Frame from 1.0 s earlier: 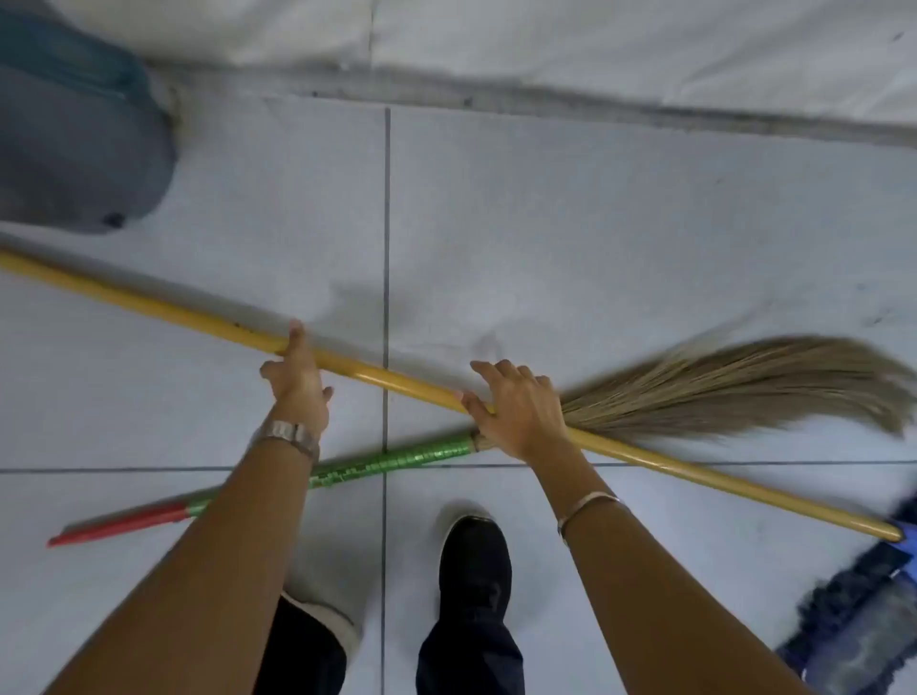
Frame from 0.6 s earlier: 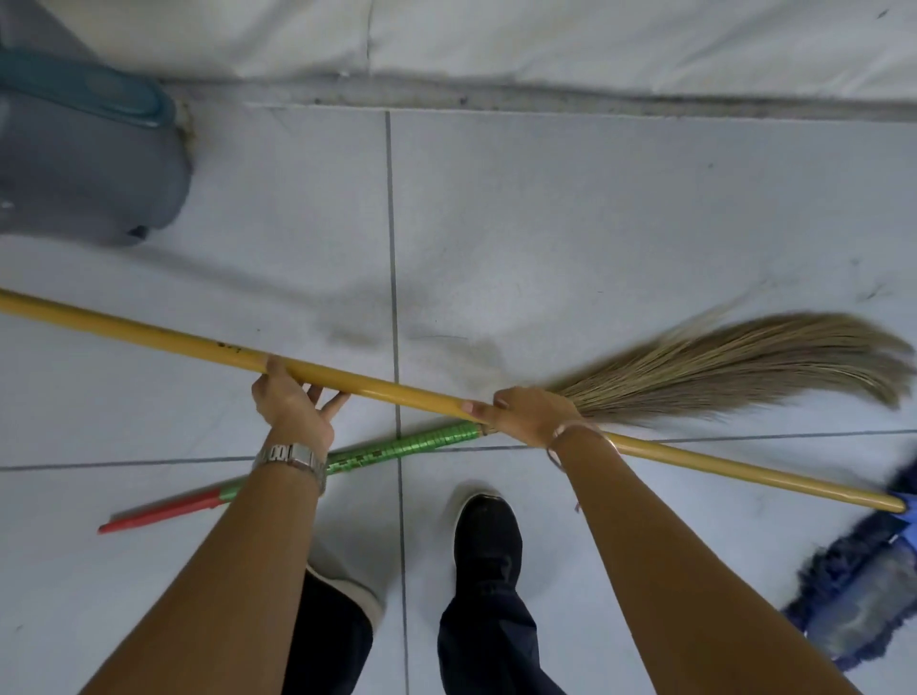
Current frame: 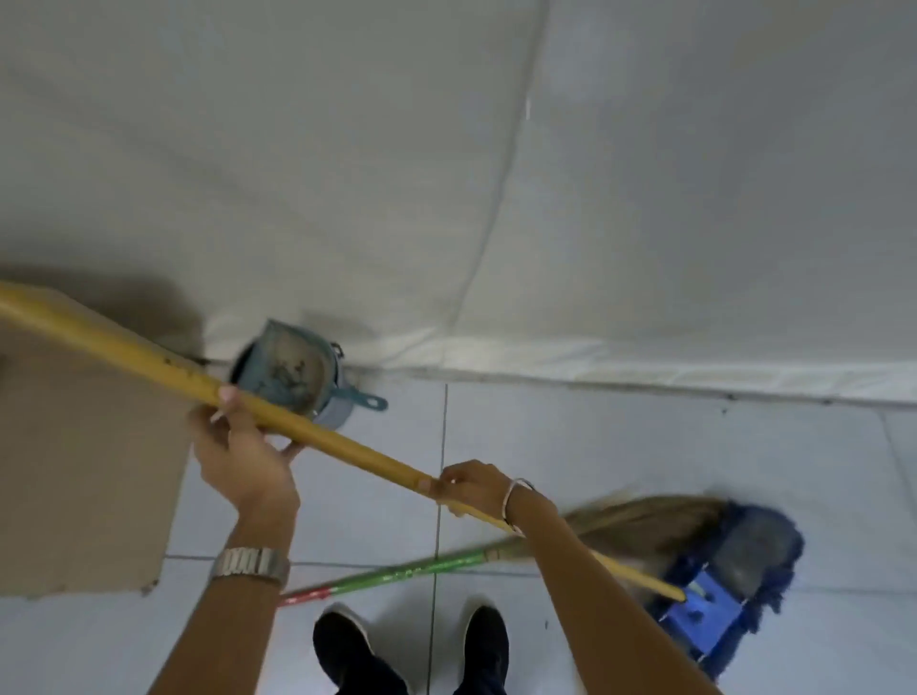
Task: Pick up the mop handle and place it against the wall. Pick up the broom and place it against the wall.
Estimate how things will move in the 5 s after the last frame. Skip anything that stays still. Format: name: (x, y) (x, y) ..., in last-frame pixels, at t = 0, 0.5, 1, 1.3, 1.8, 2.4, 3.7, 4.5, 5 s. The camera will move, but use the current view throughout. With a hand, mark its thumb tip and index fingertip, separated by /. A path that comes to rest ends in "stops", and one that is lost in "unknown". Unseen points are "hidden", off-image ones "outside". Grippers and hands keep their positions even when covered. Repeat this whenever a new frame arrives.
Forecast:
blue flat mop with yellow handle: (418, 481) hidden hidden hidden hidden outside outside stops

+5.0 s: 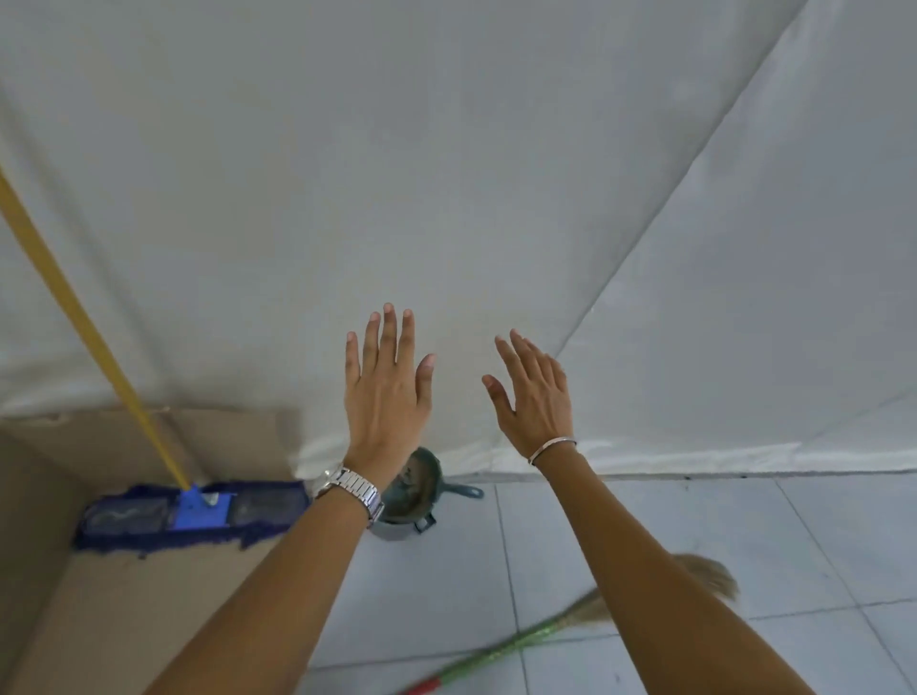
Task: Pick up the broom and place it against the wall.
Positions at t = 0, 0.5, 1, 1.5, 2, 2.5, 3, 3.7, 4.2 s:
grass broom with red and green handle: (559, 622) (559, 622) (559, 622) (556, 630) (508, 585) (492, 540) (346, 523) (20, 502) outside
left hand: (430, 351)/(404, 311) (484, 465)/(454, 442) (458, 633)/(423, 642) (425, 652)/(418, 660) (389, 538)/(371, 540) (397, 406)/(379, 396) (247, 127)/(210, 28) outside outside
right hand: (488, 375)/(499, 339) (533, 473)/(537, 452) (502, 620)/(504, 604) (491, 640)/(498, 633) (460, 571)/(469, 574) (457, 507)/(476, 503) (306, 465)/(337, 460) outside outside

